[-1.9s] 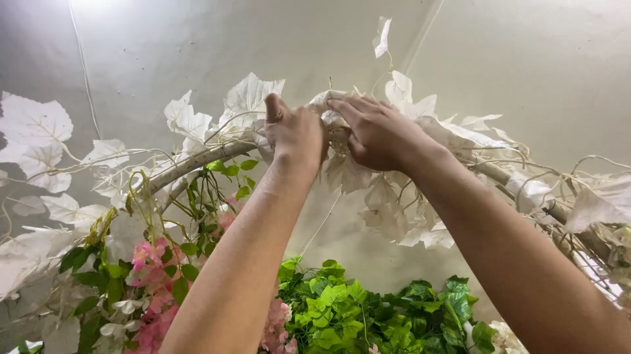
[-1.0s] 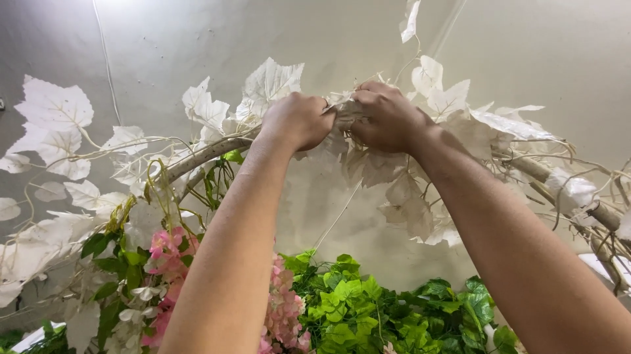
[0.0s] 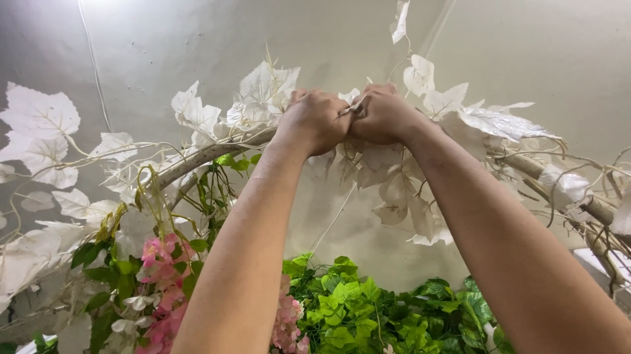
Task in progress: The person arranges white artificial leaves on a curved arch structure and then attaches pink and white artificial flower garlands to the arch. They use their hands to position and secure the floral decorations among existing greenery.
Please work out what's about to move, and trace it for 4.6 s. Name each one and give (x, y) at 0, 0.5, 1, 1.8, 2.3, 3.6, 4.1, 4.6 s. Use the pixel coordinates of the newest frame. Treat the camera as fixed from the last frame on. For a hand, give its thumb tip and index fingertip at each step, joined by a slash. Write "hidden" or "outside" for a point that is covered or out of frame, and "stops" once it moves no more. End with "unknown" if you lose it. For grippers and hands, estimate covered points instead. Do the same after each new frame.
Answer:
white artificial leaf vine: (350, 120) (358, 121) (367, 117) (382, 121) (388, 118) (383, 117) (381, 119) (378, 118)
left hand: (347, 112)/(343, 122) (357, 125)/(352, 109) (404, 177)/(406, 171) (425, 163)/(412, 159) (398, 129)/(395, 130) (382, 116)/(374, 113) (368, 120)/(364, 115) (383, 140)/(382, 120)
right hand: (348, 127)/(354, 124) (393, 129)/(379, 113) (443, 111)/(434, 113) (448, 151)/(441, 165) (430, 132)/(422, 132) (406, 138)/(389, 125) (379, 141)/(375, 129) (381, 143)/(382, 137)

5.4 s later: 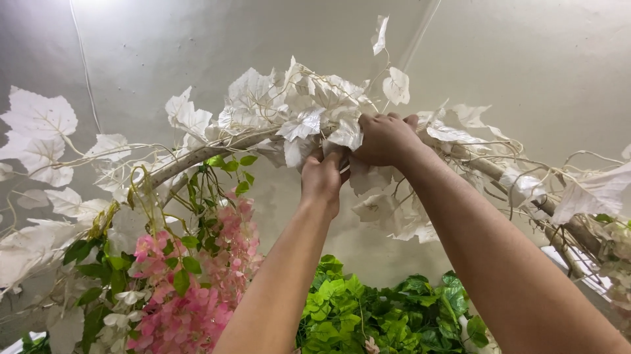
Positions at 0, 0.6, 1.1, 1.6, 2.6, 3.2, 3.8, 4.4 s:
white artificial leaf vine: (357, 123) (365, 127) (388, 130) (395, 132) (405, 132) (399, 135) (409, 134) (431, 116)
left hand: (344, 152)/(339, 144) (353, 181)/(325, 154) (420, 187)/(390, 170) (429, 195)/(393, 170) (430, 168)/(441, 186) (419, 183)/(418, 186) (433, 172)/(436, 182) (475, 131)/(468, 148)
right hand: (357, 154)/(361, 131) (403, 149)/(382, 103) (443, 142)/(450, 158) (450, 165)/(464, 177) (556, 147)/(538, 165) (509, 165)/(518, 162) (499, 161)/(504, 158) (480, 155)/(476, 137)

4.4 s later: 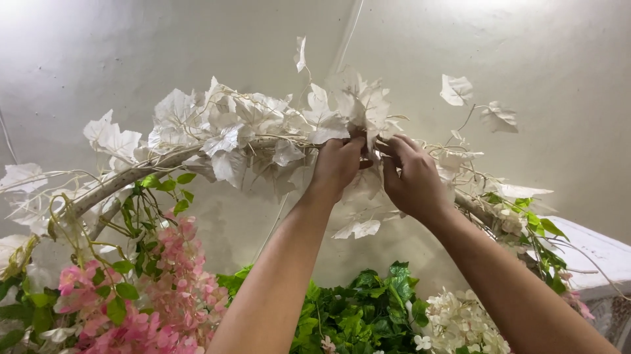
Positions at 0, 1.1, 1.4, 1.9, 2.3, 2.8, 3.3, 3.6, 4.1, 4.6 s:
left hand: (374, 139)/(375, 153) (330, 133)/(332, 132) (329, 129)/(330, 132) (337, 142)/(343, 133) (328, 151)/(330, 152) (333, 145)/(334, 144) (334, 143)/(332, 137) (335, 145)/(330, 145) (336, 149)/(334, 143) (335, 155)/(329, 154)
right hand: (383, 158)/(379, 143) (353, 184)/(354, 147) (353, 180)/(353, 140) (349, 164)/(351, 146) (347, 156)/(352, 149) (348, 158)/(352, 141) (345, 157)/(348, 143) (344, 160)/(348, 153) (346, 154)/(352, 148) (342, 164)/(346, 155)

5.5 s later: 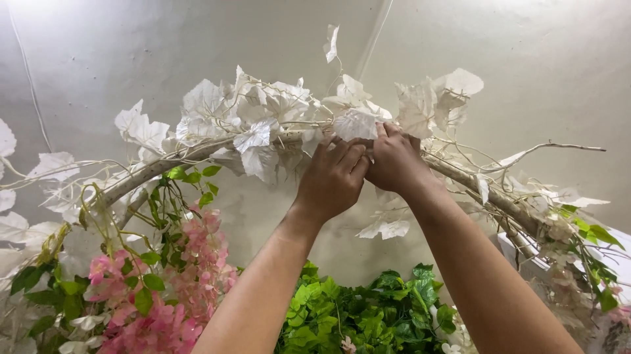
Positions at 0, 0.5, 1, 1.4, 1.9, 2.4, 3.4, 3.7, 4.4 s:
white artificial leaf vine: (360, 120) (356, 119) (353, 114) (350, 116) (347, 116) (350, 115) (359, 118) (365, 114) (364, 114)
left hand: (358, 165)/(361, 160) (335, 147)/(337, 137) (321, 135)/(324, 121) (322, 144)/(325, 124) (326, 142)/(324, 125) (323, 148)/(329, 116) (396, 173)/(414, 157) (396, 153)/(404, 141) (379, 121)/(376, 126)
right hand: (360, 157)/(377, 128) (400, 125)/(395, 124) (354, 147)/(336, 112) (341, 152)/(338, 136) (338, 155)/(336, 137) (337, 156)/(336, 130) (460, 149)/(454, 121) (405, 154)/(412, 133) (399, 136)/(402, 125)

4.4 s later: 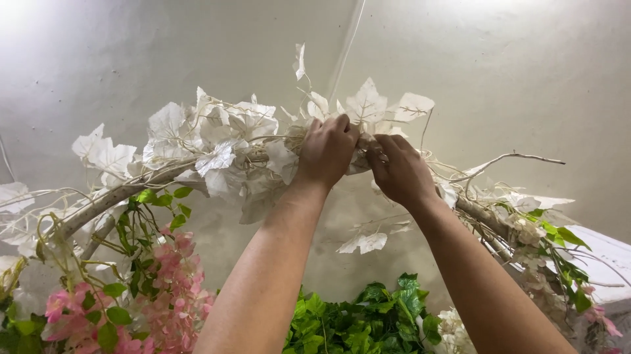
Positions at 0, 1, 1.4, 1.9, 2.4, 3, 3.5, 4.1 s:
white artificial leaf vine: (335, 132) (334, 136) (333, 136) (334, 138) (316, 137) (304, 139) stops
left hand: (350, 138)/(348, 143) (355, 177)/(355, 152) (365, 177)/(353, 159) (369, 189)/(363, 141) (284, 207)/(251, 179) (254, 195)/(252, 186) (257, 199)/(264, 185) (273, 178)/(268, 164)
right hand: (371, 153)/(374, 141) (358, 178)/(375, 160) (357, 181)/(375, 164) (369, 181)/(383, 166) (337, 164)/(327, 150) (303, 194)/(290, 174) (291, 201)/(286, 169) (279, 178)/(285, 173)

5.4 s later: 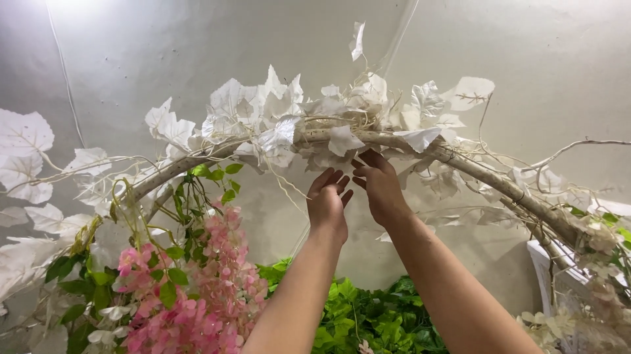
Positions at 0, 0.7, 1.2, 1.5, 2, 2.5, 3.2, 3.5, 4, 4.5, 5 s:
white artificial leaf vine: (359, 120) (359, 118) (359, 145) stops
pink artificial flower garland: (365, 347) (365, 347) (365, 347) (365, 347) (365, 347) (365, 347) (365, 347) outside outside outside outside
left hand: (340, 191)/(332, 170) (335, 157)/(326, 142) (333, 179)/(319, 153) (337, 209)/(326, 183) (347, 259)/(340, 230) (360, 316)/(352, 284) outside outside outside outside outside
right hand: (354, 174)/(362, 149) (350, 169)/(348, 158) (358, 181)/(357, 175) (369, 203)/(364, 194) (366, 245)/(359, 235) (370, 304)/(362, 299) outside outside outside outside outside

